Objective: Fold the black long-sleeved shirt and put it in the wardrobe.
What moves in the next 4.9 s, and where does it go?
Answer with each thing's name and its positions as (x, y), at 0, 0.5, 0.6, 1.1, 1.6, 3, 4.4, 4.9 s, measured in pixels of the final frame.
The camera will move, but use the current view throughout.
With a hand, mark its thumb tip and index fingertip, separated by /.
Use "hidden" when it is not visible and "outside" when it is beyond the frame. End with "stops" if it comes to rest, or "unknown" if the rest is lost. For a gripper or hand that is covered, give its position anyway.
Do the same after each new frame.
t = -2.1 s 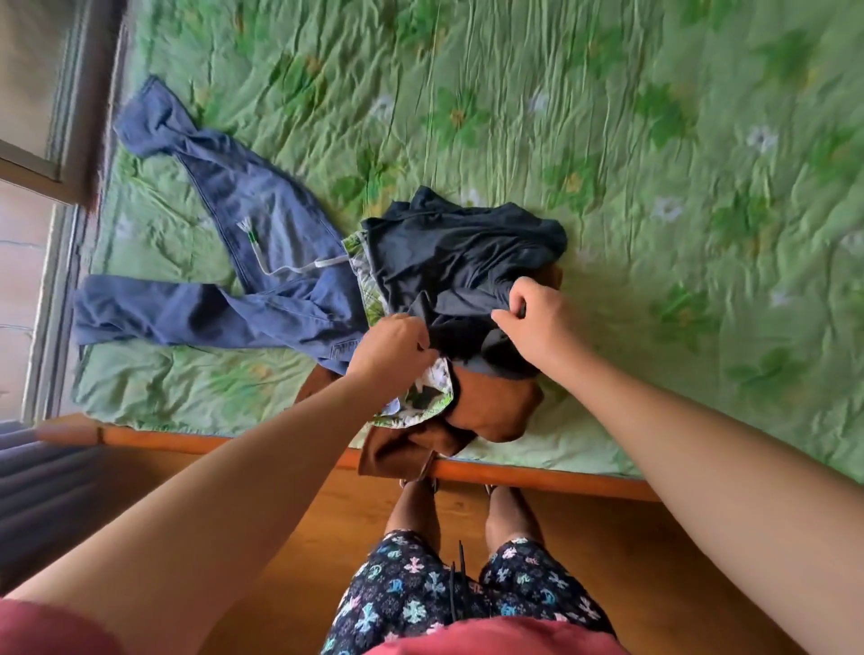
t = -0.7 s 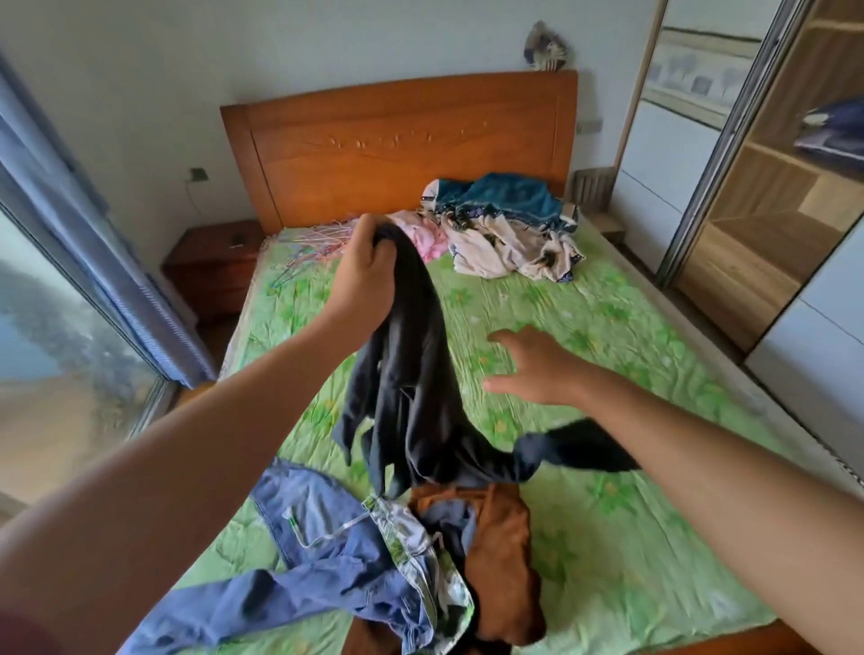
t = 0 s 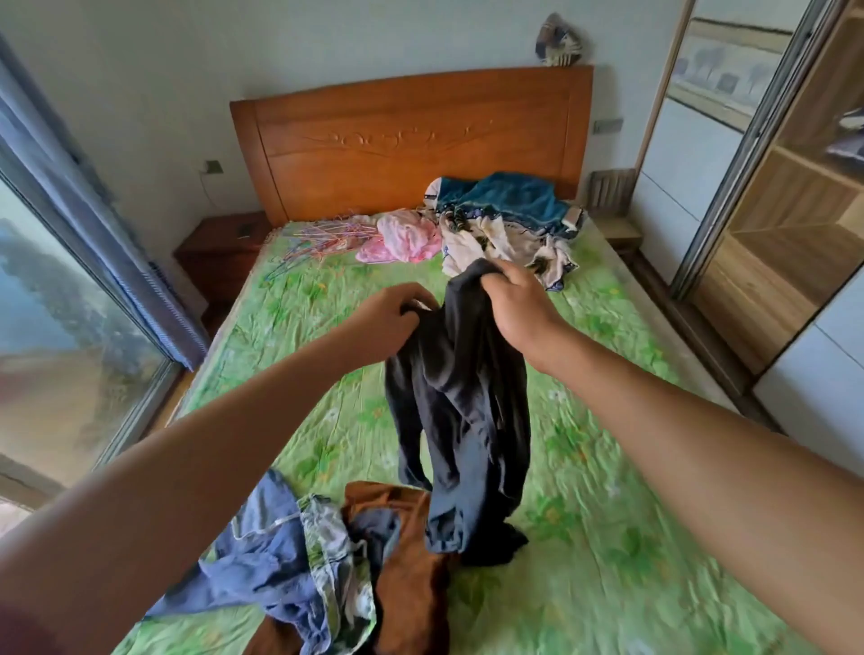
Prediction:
black long-sleeved shirt: (466, 405) (570, 389) (553, 376) (499, 358) (565, 391) (522, 307) (629, 483) (605, 452)
left hand: (404, 316)/(436, 309) (543, 283)/(537, 283) (544, 264)/(542, 267) (432, 295)/(445, 258) (499, 313)/(507, 300) (364, 192)/(380, 212) (478, 333)/(482, 345) (491, 372)/(502, 370)
right hand: (483, 278)/(466, 288) (553, 332)/(569, 294) (549, 359)/(562, 325) (532, 274)/(523, 283) (516, 281)/(534, 278) (653, 163)/(639, 168) (709, 322)/(714, 322) (629, 351)/(631, 349)

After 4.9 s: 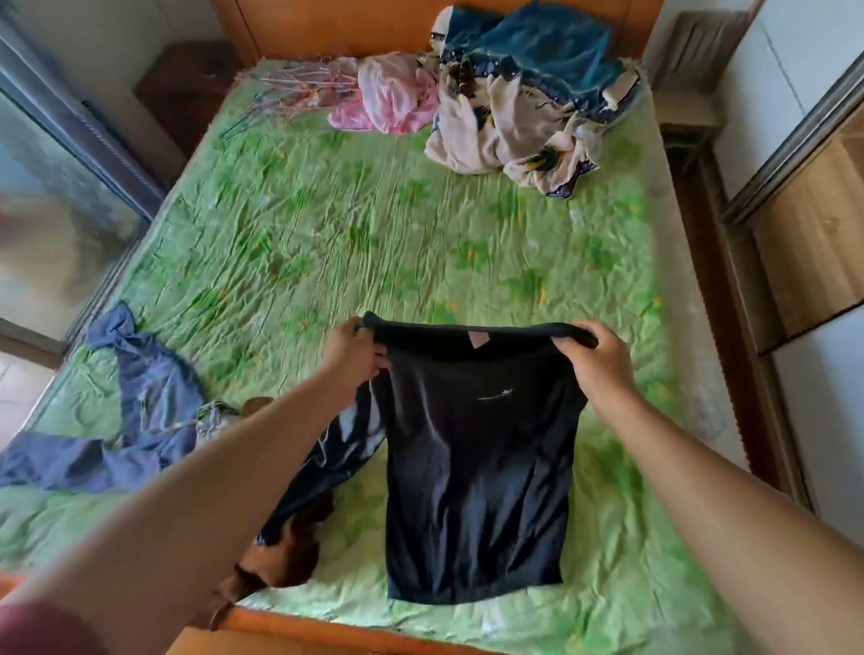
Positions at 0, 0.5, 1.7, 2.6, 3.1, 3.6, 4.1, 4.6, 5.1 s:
black long-sleeved shirt: (473, 459) (471, 379) (469, 406) (470, 415) (472, 425) (472, 421) stops
left hand: (363, 329)/(380, 327) (420, 251)/(404, 239) (443, 478)/(436, 448) (415, 554)/(419, 509) (386, 557)/(400, 548) (374, 545)/(387, 534) (368, 529)/(377, 516) (347, 517)/(353, 503) (342, 522)/(344, 502)
right hand: (552, 332)/(564, 325) (524, 266)/(541, 253) (480, 478)/(490, 447) (545, 520)/(552, 499) (559, 536)/(552, 520) (582, 506)/(578, 490) (594, 502)/(597, 481) (601, 505)/(598, 486) (608, 514)/(611, 493)

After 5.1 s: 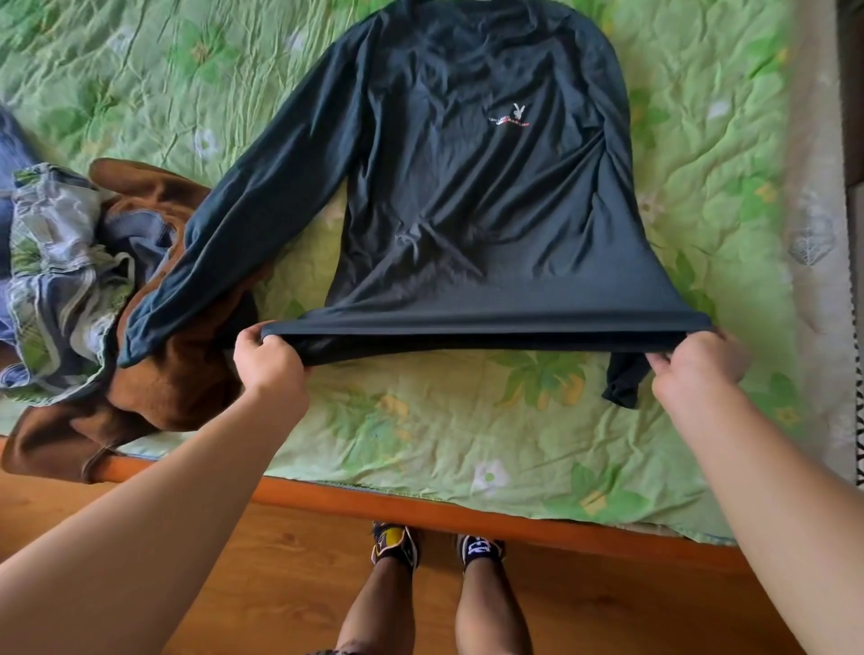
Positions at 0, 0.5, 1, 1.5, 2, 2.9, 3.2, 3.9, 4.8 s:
black long-sleeved shirt: (479, 186) (477, 207) (475, 215) (491, 209) (483, 208) (463, 206) (466, 204) (461, 202) (443, 186)
left hand: (269, 347)/(273, 320) (263, 401)/(272, 367) (374, 374)/(376, 344) (591, 296)/(600, 287) (511, 290)/(513, 288) (497, 222)/(508, 218) (526, 259)/(521, 248) (503, 303)/(498, 291) (168, 255)/(160, 228)
right hand: (682, 342)/(686, 317) (677, 386)/(678, 354) (639, 374)/(640, 363) (719, 298)/(726, 307) (569, 286)/(569, 294) (588, 187)/(580, 176) (592, 173)/(592, 146) (528, 306)/(522, 310) (300, 230)/(302, 219)

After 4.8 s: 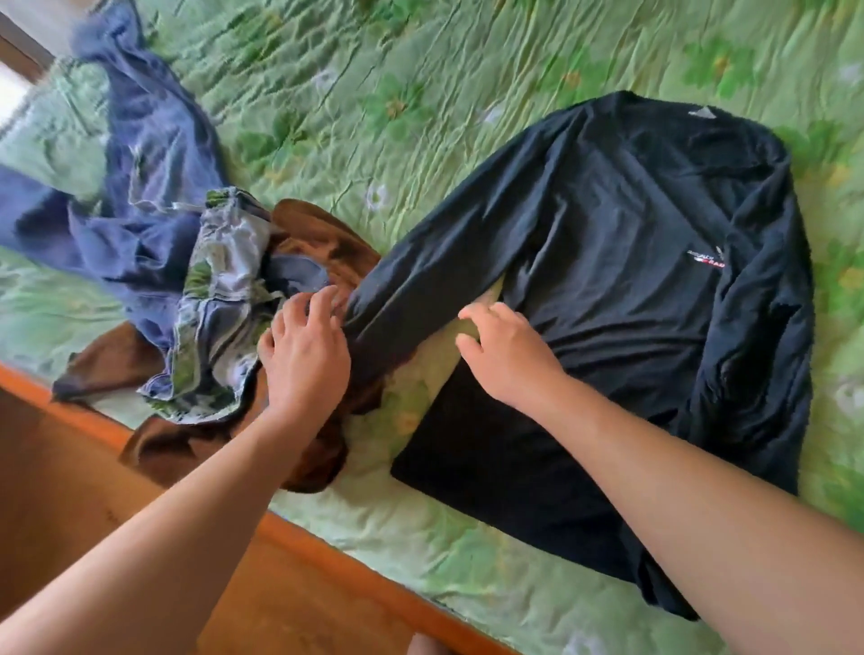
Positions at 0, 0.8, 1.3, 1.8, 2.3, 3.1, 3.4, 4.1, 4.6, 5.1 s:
black long-sleeved shirt: (632, 331) (602, 340) (644, 346) (636, 357) (636, 313) (646, 291) (649, 304) (634, 336) (657, 326) (682, 290)
left hand: (330, 323)/(328, 292) (389, 393)/(380, 363) (567, 532)/(577, 501) (577, 365)/(564, 358) (584, 217)/(610, 179) (598, 136)/(603, 106) (609, 274)/(609, 230) (533, 558)/(563, 496) (522, 489)/(557, 476) (603, 203)/(640, 155)
right hand: (462, 332)/(462, 314) (449, 307)/(443, 295) (613, 425)/(591, 396) (684, 376)/(692, 351) (743, 257)/(741, 186) (811, 173)/(806, 157) (711, 282)/(741, 247) (632, 594)/(638, 535) (717, 531)/(687, 526) (805, 270)/(832, 231)

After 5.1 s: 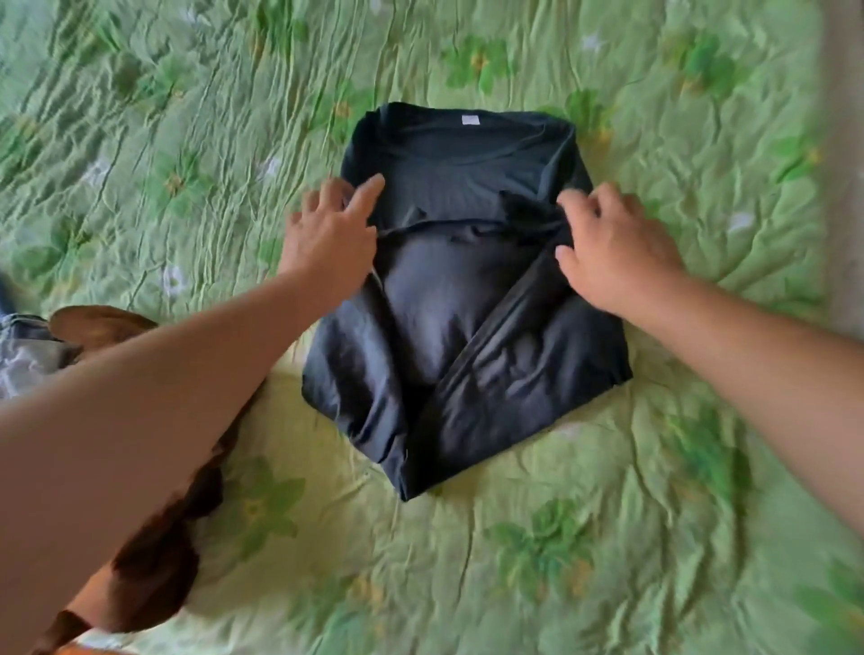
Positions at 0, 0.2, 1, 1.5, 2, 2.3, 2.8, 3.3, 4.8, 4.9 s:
black long-sleeved shirt: (466, 297) (465, 294) (463, 290) (465, 248) (463, 232) (465, 239) (470, 357) (462, 400) (461, 353) (461, 355)
left hand: (362, 236)/(379, 181) (360, 370)/(414, 349) (353, 397)/(376, 377) (310, 234)/(291, 235) (380, 340)/(396, 300) (371, 343)/(392, 319) (363, 474)/(390, 448) (402, 447)/(392, 406) (436, 322)/(432, 268) (436, 332)/(434, 284)
right hand: (562, 248)/(571, 207) (555, 364)/(516, 329) (546, 314)/(524, 302) (637, 233)/(649, 226) (566, 323)/(553, 297) (571, 335)/(555, 329) (592, 475)/(566, 467) (516, 473)/(530, 449) (474, 326)/(478, 273) (472, 331)/(478, 283)

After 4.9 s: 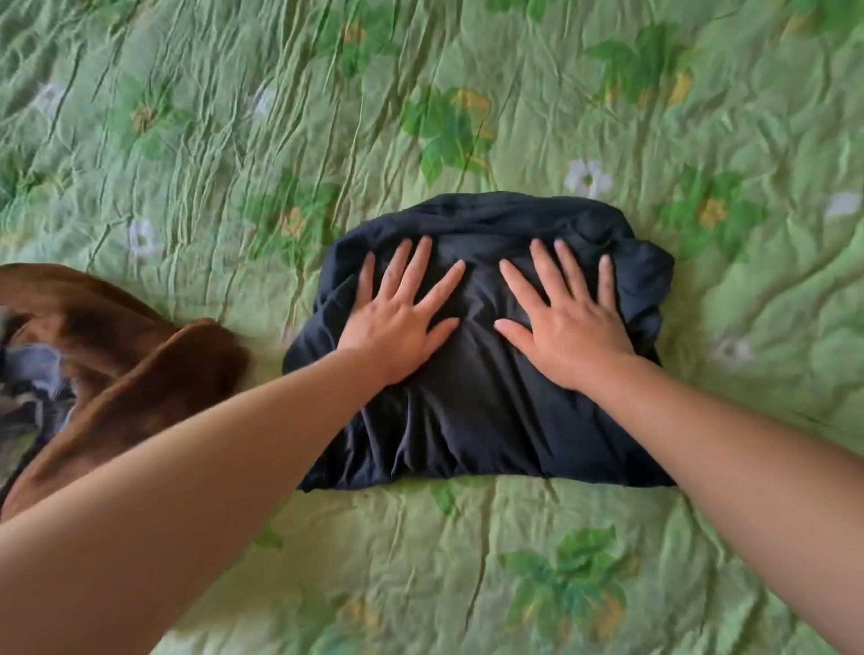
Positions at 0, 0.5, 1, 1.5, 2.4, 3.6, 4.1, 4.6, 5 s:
black long-sleeved shirt: (483, 348) (482, 344) (478, 341) (462, 353) (581, 336) (566, 378) (548, 454) stops
left hand: (456, 319)/(457, 261) (436, 395)/(433, 331) (354, 429)/(304, 399) (355, 434)/(317, 402) (640, 484)/(630, 420) (455, 386)/(431, 371) (422, 416)/(445, 391) (496, 469)/(490, 402) (434, 440)/(433, 395)
right hand: (499, 321)/(510, 262) (520, 374)/(537, 309) (435, 367)/(430, 341) (351, 316)/(336, 309) (614, 301)/(588, 268) (630, 315)/(637, 316) (637, 456)/(693, 408) (545, 465)/(562, 396) (639, 429)/(691, 414)

